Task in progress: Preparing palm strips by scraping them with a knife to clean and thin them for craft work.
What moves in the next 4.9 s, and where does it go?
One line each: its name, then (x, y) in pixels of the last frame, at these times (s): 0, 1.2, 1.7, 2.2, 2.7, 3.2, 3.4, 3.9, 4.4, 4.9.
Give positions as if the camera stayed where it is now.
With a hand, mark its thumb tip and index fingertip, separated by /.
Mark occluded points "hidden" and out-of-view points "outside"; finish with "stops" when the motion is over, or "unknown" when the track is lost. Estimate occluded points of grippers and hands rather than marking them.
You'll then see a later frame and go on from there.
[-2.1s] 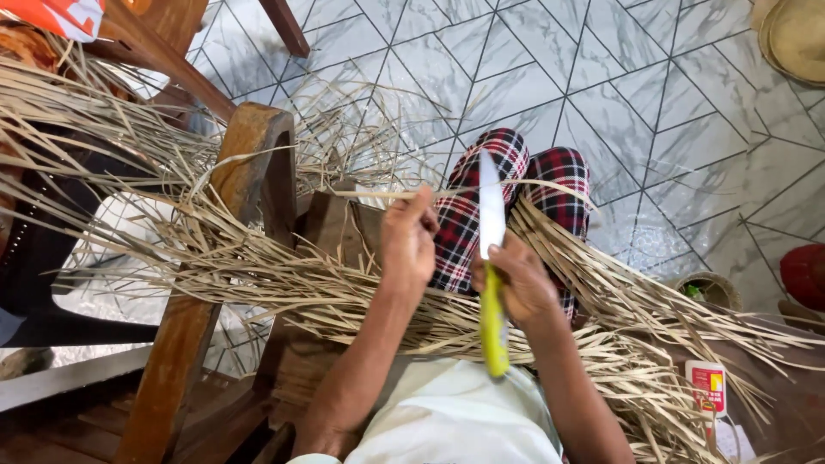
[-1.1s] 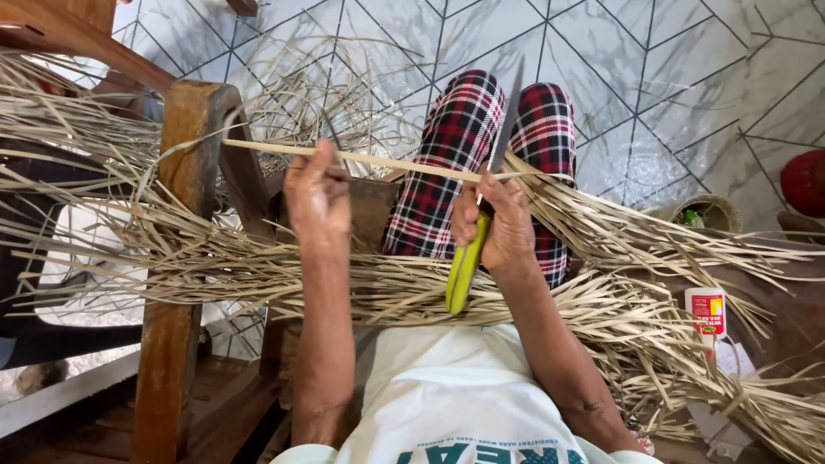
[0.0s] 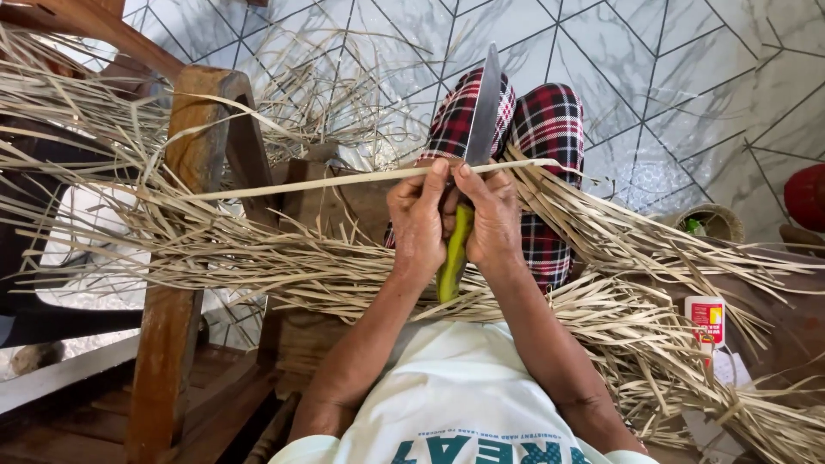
knife with yellow-green handle: (472, 178) (625, 238) (519, 222) (454, 209) (494, 206) (581, 216) (625, 204) (464, 199) (471, 177) (462, 172)
long dried palm strip: (361, 178) (388, 160) (360, 129) (363, 185) (354, 196) (352, 176) (359, 166) (359, 175) (331, 181) (325, 172)
left hand: (396, 149)/(417, 152) (240, 124)/(257, 130) (349, 119)/(369, 124) (436, 186)/(442, 180) (407, 199)/(414, 196) (270, 170)/(291, 172) (251, 152)/(264, 158) (418, 163)/(431, 173) (426, 171)/(438, 184) (421, 160)/(428, 178)
right hand: (461, 169)/(457, 171) (646, 204)/(631, 224) (536, 199)/(513, 209) (454, 169)/(439, 195) (489, 174)/(487, 194) (586, 174)/(580, 188) (633, 182)/(623, 199) (464, 196)/(461, 187) (445, 187)/(455, 177) (439, 184)/(449, 183)

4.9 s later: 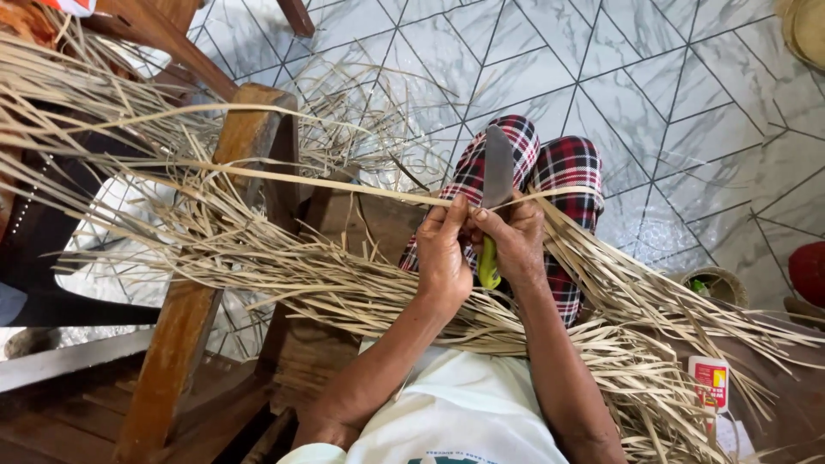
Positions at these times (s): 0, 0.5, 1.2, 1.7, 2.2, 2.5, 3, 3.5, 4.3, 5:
knife with yellow-green handle: (494, 204) (561, 226) (647, 226) (550, 223) (524, 232) (522, 235) (505, 225) (513, 222) (513, 229) (511, 234)
long dried palm strip: (367, 189) (377, 140) (405, 130) (373, 126) (358, 117) (349, 109) (361, 169) (362, 161) (384, 173) (385, 185)
left hand: (456, 189)/(461, 206) (415, 144)/(422, 162) (342, 117)/(358, 123) (461, 153)/(475, 163) (474, 178)/(485, 185) (473, 177)/(483, 184) (460, 189)/(468, 196) (458, 202)/(462, 209) (473, 208)/(478, 216) (472, 217)/(478, 226)
right hand: (471, 212)/(480, 212) (547, 227)/(546, 233) (646, 222)/(628, 238) (540, 217)/(535, 232) (514, 221)/(511, 230) (510, 224)/(505, 225) (491, 220)/(495, 225) (503, 213)/(503, 217) (500, 238)/(509, 224) (496, 228)/(499, 239)

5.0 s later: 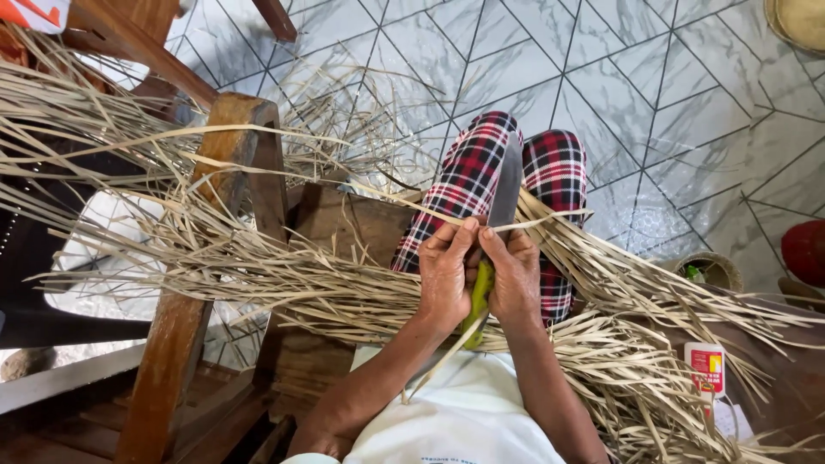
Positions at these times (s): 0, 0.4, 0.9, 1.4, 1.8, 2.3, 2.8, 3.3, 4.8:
knife with yellow-green handle: (496, 232) (494, 232) (498, 223) (507, 223) (532, 232) (605, 285) (690, 321) (477, 209) (517, 244)
long dried palm strip: (367, 189) (363, 190) (368, 197) (394, 196) (390, 174) (394, 162) (409, 150) (378, 165) (391, 204)
left hand: (457, 217)/(463, 226) (451, 224)/(460, 233) (455, 231)/(464, 242) (441, 200)/(449, 215) (390, 172)/(394, 185) (338, 130)/(345, 133) (334, 132)/(344, 132) (440, 175)/(449, 175) (356, 199)/(355, 204)
right hand: (482, 227)/(485, 238) (480, 223)/(485, 224) (486, 220)/(491, 236) (498, 218)/(492, 228) (528, 228)/(520, 239) (625, 267)/(612, 271) (732, 300)/(693, 299) (468, 210)/(473, 216) (521, 215)/(514, 232)

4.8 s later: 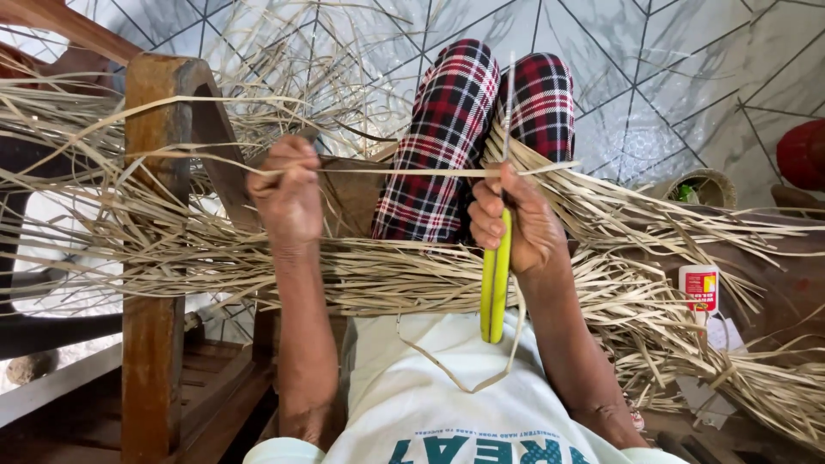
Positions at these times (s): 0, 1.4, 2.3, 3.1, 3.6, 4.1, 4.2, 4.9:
knife with yellow-green handle: (503, 200) (447, 175) (553, 201) (515, 174) (523, 182) (482, 190) (492, 190) (550, 205)
long dried palm strip: (355, 171) (344, 175) (356, 135) (377, 132) (404, 127) (372, 183) (366, 176) (358, 163)
left hand: (314, 170)/(314, 176) (397, 154)/(399, 166) (219, 108)/(249, 102) (434, 210)/(465, 227) (491, 216)/(522, 176) (417, 181)/(435, 196) (387, 170)/(404, 184) (188, 128)/(216, 132)
right hand: (504, 166)/(498, 187) (430, 180)/(436, 180) (551, 185)/(545, 194) (506, 172)/(502, 186) (494, 194)/(499, 204) (467, 191)/(462, 219) (474, 192)/(463, 227) (551, 193)/(538, 207)

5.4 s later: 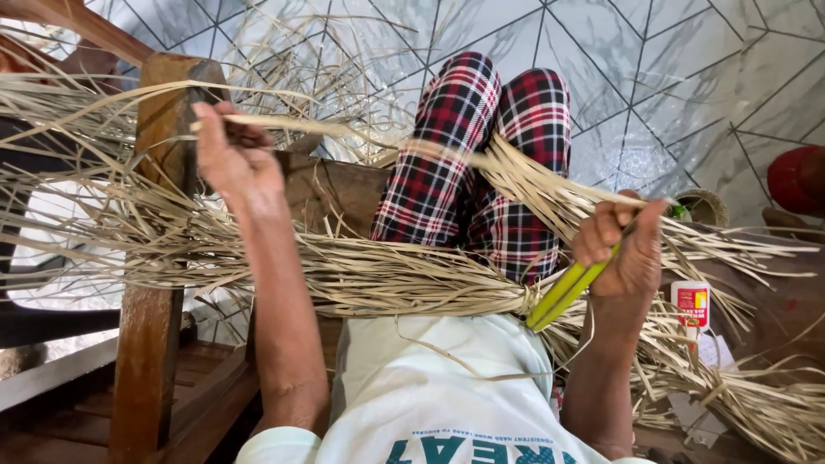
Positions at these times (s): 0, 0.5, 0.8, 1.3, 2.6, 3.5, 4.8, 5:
knife with yellow-green handle: (624, 235) (460, 181) (453, 173) (465, 176) (481, 174) (555, 202) (493, 203) (539, 179)
long dried palm strip: (361, 135) (356, 156) (346, 162) (346, 165) (380, 164) (364, 148) (351, 247) (351, 236)
left hand: (198, 111)/(226, 112) (390, 144)/(413, 151) (409, 152)/(426, 165) (439, 165)/(446, 185) (420, 138)/(431, 158) (275, 123)/(272, 142) (462, 228)/(473, 222) (442, 218)/(445, 209)
right hand: (662, 207)/(620, 221) (450, 188)/(450, 180) (433, 179)/(439, 162) (455, 171)/(457, 163) (464, 171)/(466, 175) (560, 195)/(543, 201) (495, 188)/(478, 198) (540, 167)/(540, 174)

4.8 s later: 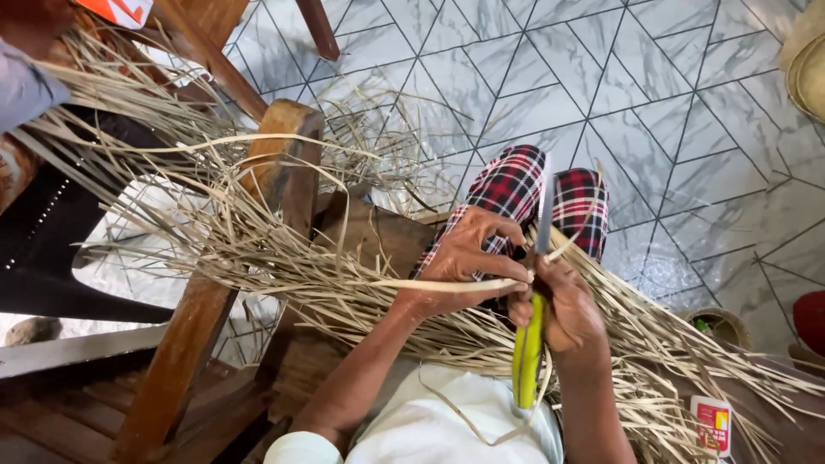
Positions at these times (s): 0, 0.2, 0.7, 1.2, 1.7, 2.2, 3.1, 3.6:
knife with yellow-green handle: (538, 275) (584, 261) (698, 279) (637, 279) (517, 256) (536, 249) (533, 246) (550, 258)
long dried palm strip: (412, 285) (417, 275) (476, 221) (463, 205) (382, 214) (401, 221) (429, 212) (419, 205)
left hand: (522, 284)/(532, 281) (506, 273)/(508, 266) (449, 212)/(459, 217) (448, 207)/(447, 208) (501, 250)/(493, 231) (474, 223)/(469, 223) (450, 202)/(467, 213) (391, 192)/(402, 201)
right hand: (542, 262)/(525, 267) (585, 251)/(585, 257) (740, 253)/(719, 272) (673, 257)/(640, 275) (516, 245)/(514, 243) (532, 244)/(528, 256) (517, 243)/(516, 243) (545, 255)/(538, 267)

